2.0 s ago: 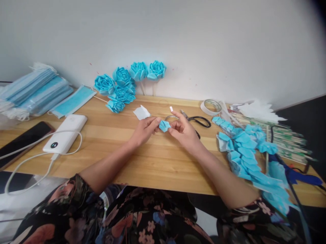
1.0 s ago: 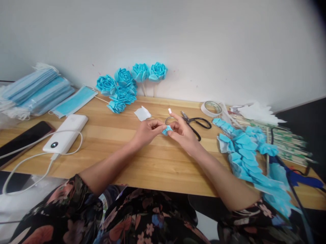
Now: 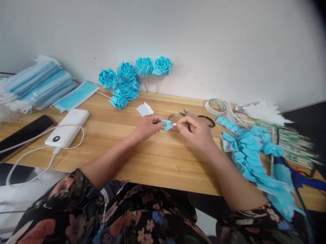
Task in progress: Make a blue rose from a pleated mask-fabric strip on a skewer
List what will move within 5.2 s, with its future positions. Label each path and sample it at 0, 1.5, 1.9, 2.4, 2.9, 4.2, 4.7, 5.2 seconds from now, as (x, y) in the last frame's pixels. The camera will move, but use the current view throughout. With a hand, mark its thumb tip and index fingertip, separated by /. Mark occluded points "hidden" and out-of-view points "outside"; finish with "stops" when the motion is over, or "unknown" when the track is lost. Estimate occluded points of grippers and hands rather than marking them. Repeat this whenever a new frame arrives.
folded blue fabric petal: (167, 125) (168, 125) (167, 123) (170, 125) (171, 124) (172, 130) (167, 126) (163, 133)
thin white tape roll: (175, 119) (175, 119) (175, 119) (175, 119) (175, 119) (175, 119) (175, 119) (183, 122)
left hand: (167, 124)/(163, 127) (168, 129)/(166, 129) (168, 125)/(163, 127) (173, 127)/(168, 123) (169, 125)/(166, 128) (170, 129)/(167, 133) (165, 123)/(159, 131) (164, 122)/(164, 126)
right hand: (178, 124)/(179, 128) (174, 127)/(172, 131) (185, 119)/(179, 122) (175, 128)/(172, 113) (176, 125)/(173, 112) (179, 120)/(175, 117) (201, 115)/(198, 110) (183, 129)/(181, 125)

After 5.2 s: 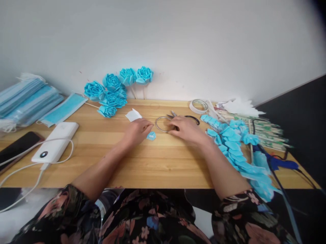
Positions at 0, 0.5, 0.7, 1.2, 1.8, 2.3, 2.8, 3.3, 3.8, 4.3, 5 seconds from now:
thin white tape roll: (164, 123) (163, 121) (160, 116) (158, 113) (151, 103) (157, 105) (158, 106) (159, 115) (157, 118) stops
black scissors: (183, 119) (183, 119) (183, 119) (180, 123) (178, 122) (172, 127) (173, 126) (173, 127) (172, 125) (183, 117) (185, 117)
small white tape piece: hidden hidden hidden hidden hidden hidden hidden (153, 112) (154, 112) (154, 117) (160, 123)
left hand: (152, 125)/(152, 129) (158, 127)/(161, 129) (157, 123)/(155, 126) (151, 120)/(148, 124) (148, 110)/(151, 118) (152, 115)/(152, 123) (153, 116)/(153, 122) (157, 120)/(157, 118) (155, 113)/(152, 119) (156, 119)/(152, 123) (159, 123)/(156, 129)
right hand: (170, 130)/(168, 127) (171, 124)/(168, 125) (180, 119)/(178, 115) (181, 126)/(183, 118) (176, 122)/(163, 124) (169, 127)/(165, 137) (166, 127)/(159, 129) (166, 129)/(159, 126) (165, 128)/(161, 126) (183, 117)/(181, 114) (165, 124)/(164, 127)

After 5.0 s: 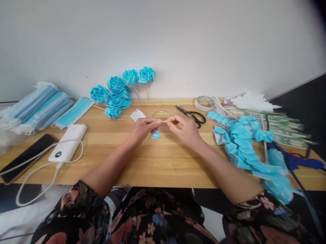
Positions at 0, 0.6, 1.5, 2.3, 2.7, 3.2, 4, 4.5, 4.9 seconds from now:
folded blue fabric petal: (156, 135) (156, 135) (162, 127) (160, 125) (160, 123) (159, 122) (160, 126) stops
small white tape piece: (164, 122) (164, 119) (165, 109) (164, 124) (163, 123) (166, 120) (164, 128) stops
left hand: (163, 122)/(160, 129) (154, 130)/(155, 132) (163, 124)/(162, 130) (160, 124)/(159, 130) (159, 121)/(161, 126) (158, 120)/(159, 126) (159, 124)/(156, 132) stops
right hand: (169, 123)/(168, 126) (169, 121)/(166, 122) (167, 125)/(164, 112) (167, 124)/(168, 127) (166, 123)/(165, 125) (169, 121)/(168, 123) (168, 129)/(169, 131) stops

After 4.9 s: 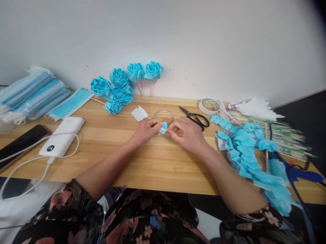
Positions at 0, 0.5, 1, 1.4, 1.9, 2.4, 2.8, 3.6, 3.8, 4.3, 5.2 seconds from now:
left hand: (163, 124)/(160, 131) (163, 125)/(160, 133) (167, 126)/(163, 132) (165, 127)/(161, 133) (165, 125)/(162, 130) (166, 128)/(164, 133) stops
right hand: (171, 130)/(172, 132) (170, 129)/(170, 133) (170, 128)/(171, 131) (170, 128)/(170, 132) (171, 128)/(172, 131) (171, 128)/(172, 131) (172, 128)/(173, 131) (174, 123)/(170, 117) (170, 128)/(166, 119) (172, 125)/(169, 116) (169, 130)/(165, 118)

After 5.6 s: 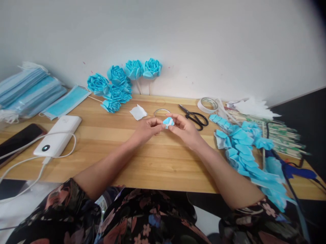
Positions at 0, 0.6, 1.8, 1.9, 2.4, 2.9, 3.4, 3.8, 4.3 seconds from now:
folded blue fabric petal: (168, 123) (166, 127) (167, 127) (168, 130) (169, 122) (173, 118) (154, 103) (147, 105) (147, 105)
thin white tape roll: (162, 116) (162, 116) (162, 116) (162, 116) (162, 116) (162, 116) (162, 116) (162, 116) (165, 126)
left hand: (166, 126)/(162, 129) (166, 124)/(162, 126) (165, 130)/(162, 132) (165, 132)/(162, 133) (148, 110)/(149, 116) (144, 124)/(143, 127) (133, 115)/(140, 113) (135, 114)/(136, 117) (134, 113)/(139, 102)
right hand: (168, 127)/(165, 116) (168, 130)/(163, 119) (172, 121)/(168, 114) (171, 124)/(167, 116) (174, 120)/(172, 112) (179, 118)/(177, 110) (160, 101)/(157, 97) (167, 108)/(163, 100) (166, 133)/(156, 128)

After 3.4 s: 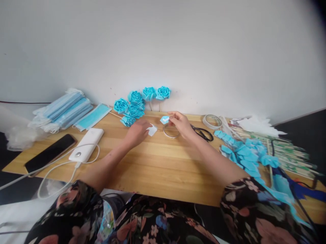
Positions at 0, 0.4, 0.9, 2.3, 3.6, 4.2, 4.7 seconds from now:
thin white tape roll: (171, 131) (171, 131) (174, 140) (189, 148) stops
white and blue mask-fabric square: (152, 130) (151, 132) (150, 128) (163, 132) (159, 134) (157, 135) (162, 136)
left hand: (146, 130)/(151, 128) (147, 129)/(148, 131) (146, 128)/(151, 118) (161, 138)/(157, 117) (160, 134)/(156, 135) (159, 133)/(153, 136) (159, 133)/(157, 134)
right hand: (169, 118)/(167, 115) (176, 124)/(171, 117) (175, 147)/(166, 141) (165, 135)/(164, 121) (165, 135)/(164, 123) (165, 134)/(163, 123) (165, 135)/(166, 122)

